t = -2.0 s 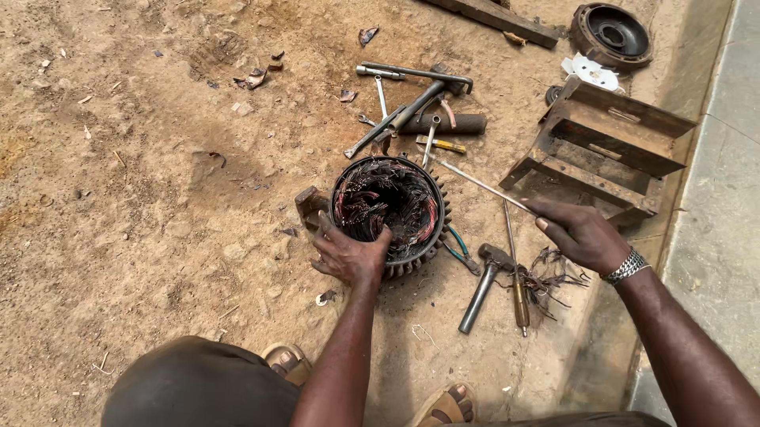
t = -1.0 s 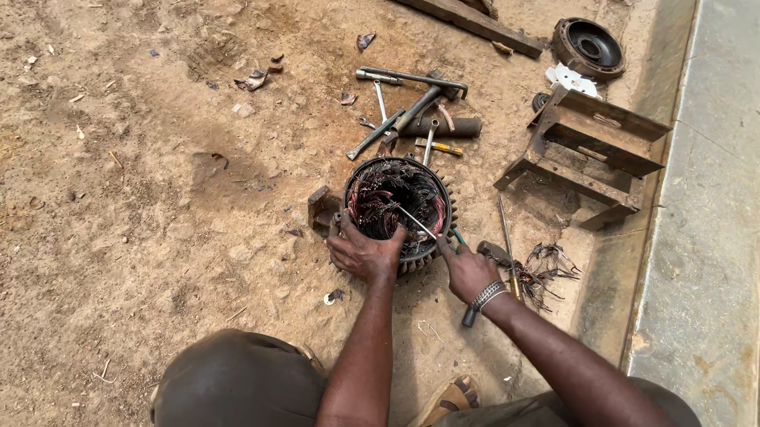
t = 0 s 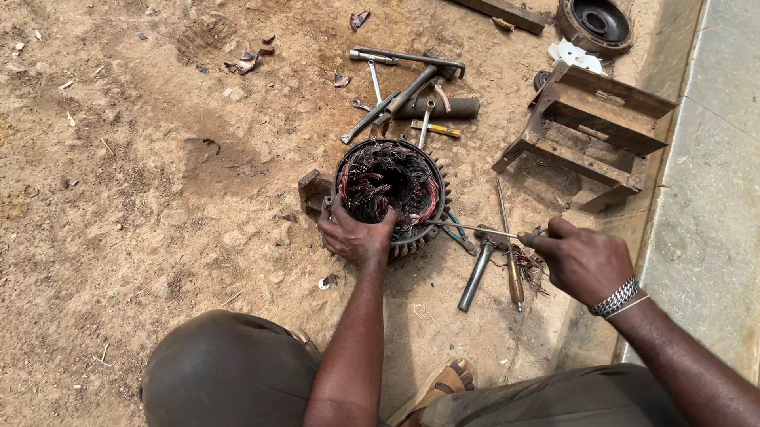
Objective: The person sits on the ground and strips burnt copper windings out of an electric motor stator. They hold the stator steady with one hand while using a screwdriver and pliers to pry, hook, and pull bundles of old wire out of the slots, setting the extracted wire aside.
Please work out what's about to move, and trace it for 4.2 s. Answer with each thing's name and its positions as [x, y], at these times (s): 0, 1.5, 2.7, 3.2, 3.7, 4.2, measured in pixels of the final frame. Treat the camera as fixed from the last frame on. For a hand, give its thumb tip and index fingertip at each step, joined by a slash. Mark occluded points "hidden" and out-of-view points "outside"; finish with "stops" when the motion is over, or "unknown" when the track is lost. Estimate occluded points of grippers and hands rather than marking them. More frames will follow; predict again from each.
green-handled screwdriver: [505, 234] [479, 220] [423, 227] [434, 225] [475, 247] [459, 248]
teal-handled cutting pliers: [461, 236] [461, 236] [461, 236] [461, 236] [461, 236] [461, 220]
left hand: [394, 215]/[331, 198] [392, 218]/[334, 202] [391, 219]/[336, 204] [388, 215]/[333, 201] [383, 222]/[330, 203] [371, 221]/[322, 199]
right hand: [550, 246]/[526, 241] [528, 221]/[527, 207] [436, 242]/[435, 248] [455, 237]/[448, 253] [461, 239]/[471, 223] [445, 250]/[455, 228]

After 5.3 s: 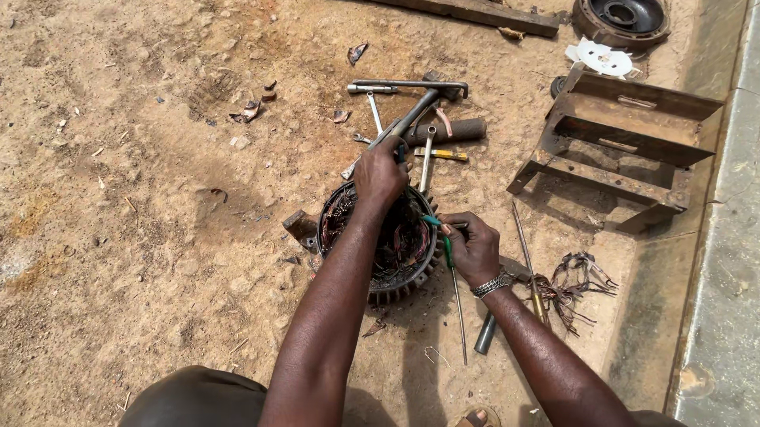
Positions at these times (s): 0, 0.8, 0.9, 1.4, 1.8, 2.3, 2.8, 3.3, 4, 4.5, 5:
green-handled screwdriver: [456, 297] [456, 297] [456, 297] [456, 297] [456, 297] [456, 297] [456, 297] [456, 297] [496, 217] [406, 277] [465, 263]
teal-handled cutting pliers: [420, 213] [416, 219] [415, 217] [420, 217] [424, 217] [429, 217] [477, 188] [472, 246] [482, 255] stops
finned motor stator with burnt windings: [378, 241] [378, 241] [378, 241] [378, 241] [378, 241] [378, 241] [366, 238] [373, 236] [384, 230] stops
left hand: [401, 162]/[403, 144] [417, 178]/[414, 162] [414, 180]/[413, 168] [452, 216]/[393, 162] [438, 216]/[384, 165] [428, 206]/[420, 193] [396, 228]/[389, 228] [357, 275]/[321, 231] [376, 259]/[319, 259] [383, 252]/[316, 255] [385, 253]/[323, 254]
right hand: [445, 223]/[444, 218] [448, 222]/[447, 220] [441, 218]/[440, 217] [408, 200]/[406, 166] [402, 190]/[392, 177] [398, 209]/[398, 206] [458, 190]/[468, 196] [443, 254]/[447, 228] [626, 176]/[567, 187] [436, 273]/[437, 278] [593, 220]/[557, 246]

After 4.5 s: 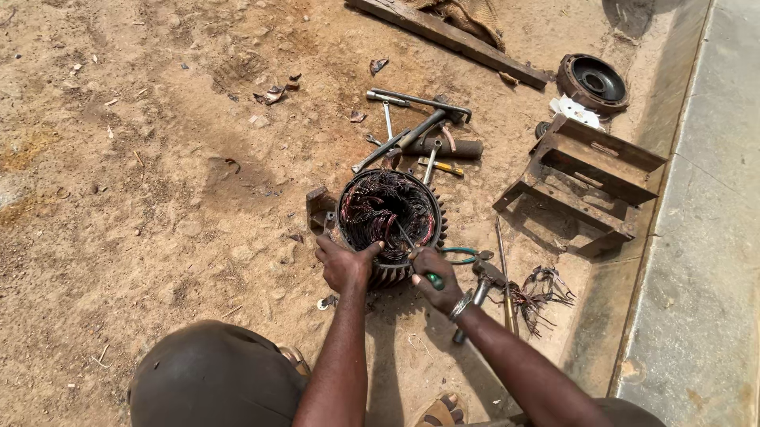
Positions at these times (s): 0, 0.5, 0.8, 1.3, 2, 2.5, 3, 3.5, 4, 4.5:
green-handled screwdriver: [417, 255] [495, 226] [478, 233] [448, 254] [499, 261] [509, 247] [507, 257] [498, 271] [493, 272] [459, 295]
right hand: [431, 265]/[429, 271] [580, 220]/[546, 242] [531, 236]/[512, 254] [450, 288]/[466, 292] [568, 254]/[547, 278] [577, 234]/[552, 256] [577, 244]/[554, 265] [541, 264]/[524, 285] [514, 295]/[506, 276] [472, 342]/[457, 310]

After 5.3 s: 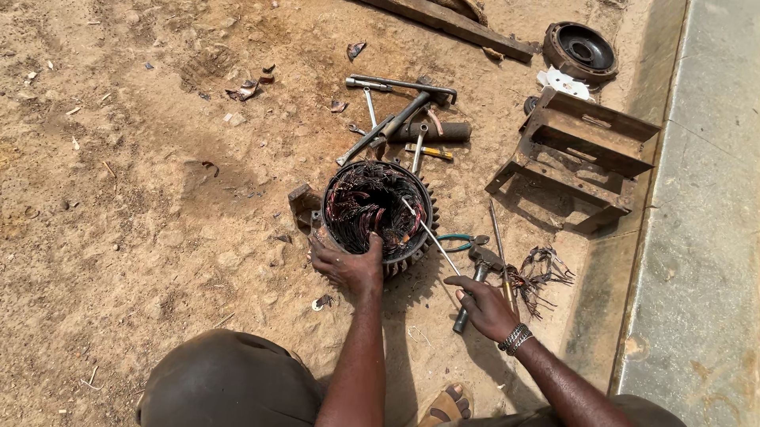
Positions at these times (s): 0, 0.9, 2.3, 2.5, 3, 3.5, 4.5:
green-handled screwdriver: [442, 251] [437, 203] [408, 232] [438, 225] [434, 180] [365, 151] [465, 259]
left hand: [373, 241]/[311, 245] [381, 246]/[320, 249] [376, 244]/[313, 248] [380, 244]/[315, 250] [378, 235]/[309, 241] [376, 239]/[311, 245] [304, 208]/[292, 225]
right hand: [457, 291]/[447, 275] [482, 190]/[475, 221] [407, 225]/[414, 244] [467, 203]/[457, 236] [450, 146]/[434, 177] [353, 115]/[365, 139] [455, 249]/[456, 254]

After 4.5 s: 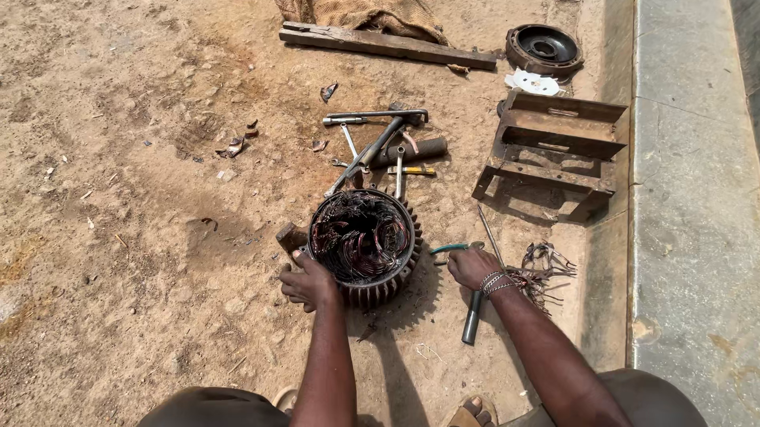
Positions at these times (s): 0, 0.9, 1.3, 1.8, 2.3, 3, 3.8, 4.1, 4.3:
green-handled screwdriver: [463, 268] [449, 290] [456, 288] [453, 216] [438, 209] [430, 252] [505, 237] [522, 290] [512, 298]
left hand: [298, 245]/[290, 263] [299, 252]/[293, 250] [300, 248]/[296, 245] [306, 240]/[302, 240] [305, 241]/[301, 240] [303, 244]/[299, 243] [307, 244]/[300, 242] [304, 255]/[300, 252] [303, 263]/[299, 259]
right hand: [453, 259]/[455, 264] [428, 223]/[417, 220] [439, 301]/[421, 293] [531, 205]/[500, 215] [487, 170]/[478, 195] [458, 246]/[453, 265] [478, 229]/[498, 233] [469, 304]/[480, 292] [457, 254]/[447, 238]

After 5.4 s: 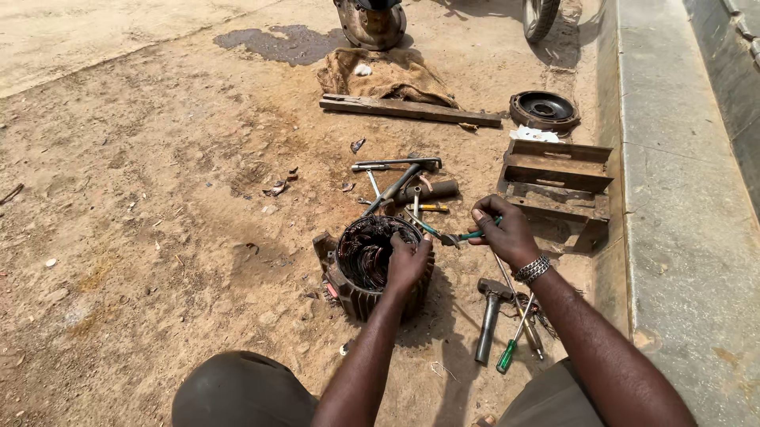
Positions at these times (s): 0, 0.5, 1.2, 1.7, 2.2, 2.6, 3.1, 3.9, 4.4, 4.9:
teal-handled cutting pliers: [449, 237] [423, 204] [411, 224] [409, 233] [420, 230] [430, 240] [418, 229] [427, 213] [418, 205] [438, 199]
left hand: [427, 235]/[394, 229] [377, 181]/[366, 169] [391, 215]/[394, 201] [392, 214]/[398, 201] [419, 219]/[406, 204] [440, 282]/[400, 209] [429, 251]/[388, 212] [435, 259]/[389, 206] [428, 249]/[390, 202] [401, 233]/[378, 211]
right hand: [474, 213]/[472, 211] [463, 199]/[461, 193] [427, 234]/[423, 231] [432, 250]/[428, 246] [424, 252]/[422, 246] [400, 246]/[404, 216] [402, 220]/[380, 225] [393, 238]/[392, 214] [386, 222]/[395, 208] [424, 209]/[428, 217]

